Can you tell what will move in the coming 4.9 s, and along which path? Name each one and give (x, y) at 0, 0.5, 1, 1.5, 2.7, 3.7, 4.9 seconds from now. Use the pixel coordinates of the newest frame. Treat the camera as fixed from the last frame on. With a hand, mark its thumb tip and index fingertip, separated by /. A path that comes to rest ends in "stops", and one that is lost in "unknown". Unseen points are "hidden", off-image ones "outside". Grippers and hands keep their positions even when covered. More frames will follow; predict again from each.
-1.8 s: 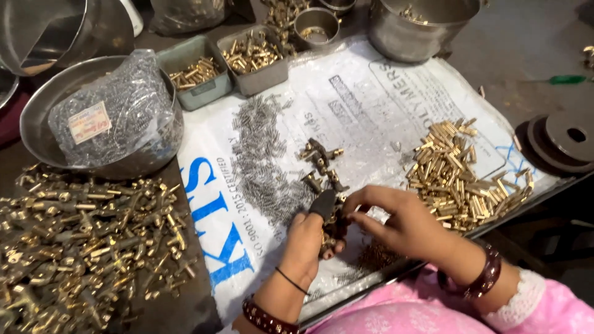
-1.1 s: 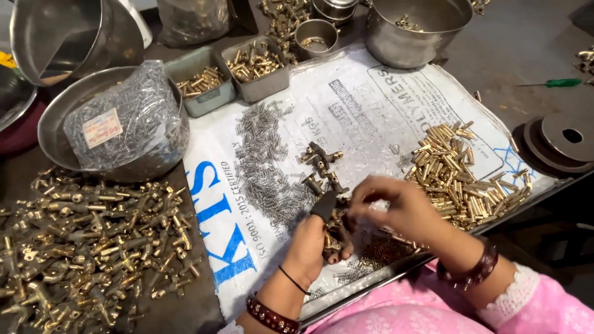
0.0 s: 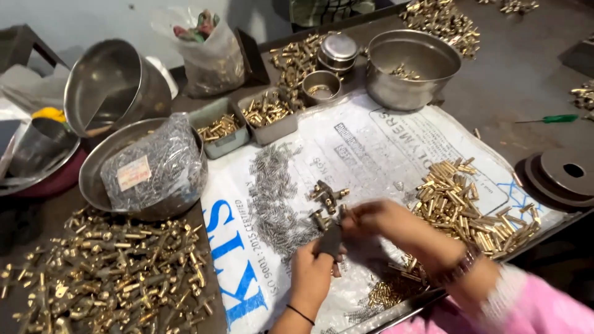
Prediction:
bunch of brass fittings: (338, 254) (339, 269) (326, 259) (332, 262) (342, 284) (330, 268) (339, 274)
brass valve body: (340, 213) (340, 213) (340, 213) (340, 213) (340, 213) (339, 228) (332, 245)
left hand: (332, 244)/(342, 251) (337, 240)/(350, 259) (316, 231)/(335, 248) (323, 235)/(342, 252) (343, 249)/(355, 263) (328, 244)/(330, 233) (339, 259)/(348, 238)
right hand: (355, 223)/(344, 218) (361, 183)/(352, 166) (398, 232)/(387, 221) (395, 236)/(403, 231) (354, 269)/(359, 257) (359, 235)/(347, 228) (420, 182)/(416, 171)

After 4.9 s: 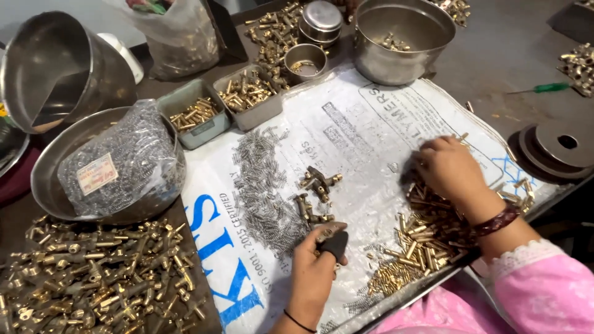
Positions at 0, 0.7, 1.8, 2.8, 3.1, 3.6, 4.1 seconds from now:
bunch of brass fittings: (335, 265) hidden (324, 257) (327, 272) (329, 273) (325, 269) (341, 276)
brass valve body: (327, 236) (342, 253) hidden hidden hidden hidden hidden
brass valve body: (332, 180) (332, 180) (332, 180) (332, 180) (332, 180) (340, 181) (332, 246)
left hand: (335, 250)/(343, 227) (353, 265)/(357, 248) (319, 232)/(336, 241) (318, 231)/(330, 244) (326, 231)/(336, 250) (330, 237)/(336, 239) (355, 245)/(350, 244)
right hand: (415, 162)/(411, 151) (358, 239)/(351, 240) (372, 263)/(370, 256) (345, 258)/(337, 241) (344, 259)/(341, 246) (342, 187)/(334, 177) (310, 163)/(301, 157)

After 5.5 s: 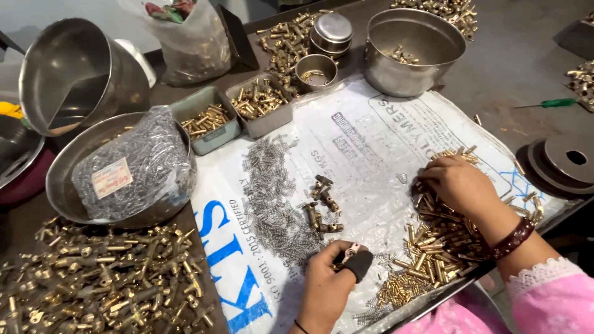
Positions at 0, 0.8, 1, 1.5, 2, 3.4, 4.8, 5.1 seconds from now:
brass valve body: (348, 254) (351, 262) (355, 264) hidden hidden hidden hidden hidden
brass valve body: (329, 201) (329, 201) (329, 201) (329, 201) (329, 201) (347, 193) (352, 267) (351, 254)
left hand: (365, 257)/(364, 257) (363, 272)/(362, 250) (368, 275)/(366, 257) (344, 242)/(356, 252) (341, 242)/(359, 252) (350, 254)/(358, 244) (369, 274)/(370, 257) (372, 264)/(371, 248)
right hand: (430, 184)/(420, 175) (372, 245)/(367, 239) (370, 253)/(368, 244) (388, 269)/(381, 259) (386, 233)/(383, 223) (358, 193)/(353, 187) (371, 258)/(370, 251) (382, 222)/(378, 216)

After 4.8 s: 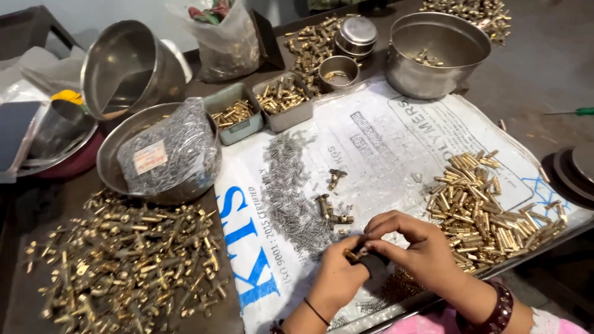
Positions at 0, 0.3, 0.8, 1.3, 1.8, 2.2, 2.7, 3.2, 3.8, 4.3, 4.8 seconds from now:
bunch of brass fittings: hidden hidden hidden hidden (356, 277) (349, 268) (346, 260) (345, 263) (351, 268) (350, 262) hidden
brass valve body: (356, 254) (358, 242) (358, 245) (357, 243) (357, 250) (357, 256) (354, 256) hidden hidden hidden hidden
left hand: (373, 263)/(376, 247) (377, 254)/(377, 240) (376, 257)/(380, 244) (368, 253)/(363, 235) (364, 256)/(372, 251) (350, 231)/(364, 241) (336, 219)/(359, 237) (337, 230)/(347, 236) (350, 236)/(359, 241) (346, 239)/(362, 239) (128, 273)/(91, 243)
right hand: (375, 246)/(374, 239) (389, 214)/(385, 207) (451, 168)/(450, 160) (373, 223)/(367, 216) (381, 241)/(377, 229) (401, 243)/(398, 235) (391, 274)/(388, 262) (367, 246)/(363, 231) (369, 250)/(368, 240) (399, 235)/(394, 225) (423, 230)/(423, 223)

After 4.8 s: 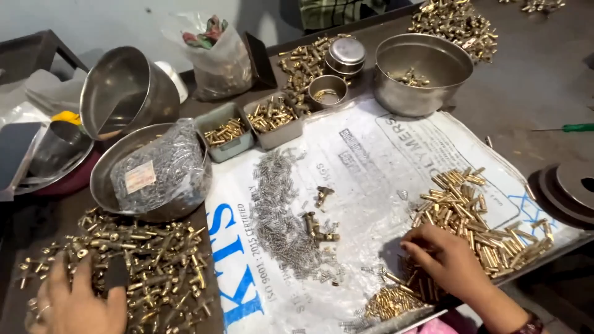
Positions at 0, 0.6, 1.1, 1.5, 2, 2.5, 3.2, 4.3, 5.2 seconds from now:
brass valve body: (312, 225) (314, 216) (341, 261) (336, 259) (347, 261) (344, 260) (353, 268) (343, 269) (342, 278)
left hand: (118, 289)/(83, 260) (314, 224)/(308, 214) (353, 272)/(348, 258) (349, 269)/(354, 248) (364, 270)/(361, 246) (360, 270)/(362, 256) (360, 285)/(367, 271) (340, 246)/(355, 272) (334, 246)/(350, 265)
right hand: (408, 247)/(409, 240) (402, 276)/(402, 266) (305, 203)/(298, 196) (346, 253)/(344, 245) (401, 208)/(396, 198) (417, 183)/(426, 178) (367, 253)/(362, 243) (404, 244)/(400, 233) (349, 268)/(350, 259)

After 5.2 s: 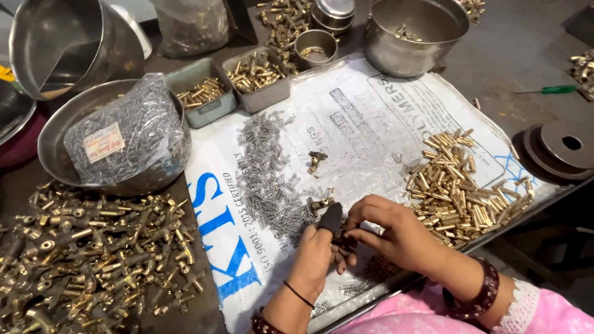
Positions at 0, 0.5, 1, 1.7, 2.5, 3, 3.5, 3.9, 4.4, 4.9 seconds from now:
brass valve body: (316, 161) (316, 161) (316, 161) (323, 220) (324, 223) (335, 228) (334, 221) (335, 221) (343, 225) hidden
left hand: (332, 216)/(348, 233) (331, 219)/(349, 231) (351, 231)/(358, 243) (336, 235)/(336, 213) (341, 229)/(346, 218) (345, 236)/(349, 217) (350, 226)/(354, 215) (341, 236)/(350, 220) (346, 243)/(352, 219) (349, 230)/(357, 232)
right hand: (352, 237)/(354, 228) (350, 235)/(350, 227) (350, 171)/(344, 159) (339, 186)/(329, 169) (358, 202)/(351, 190) (357, 217)/(351, 209) (419, 136)/(422, 125) (384, 170)/(374, 164) (357, 209)/(351, 211) (356, 231)/(355, 223)

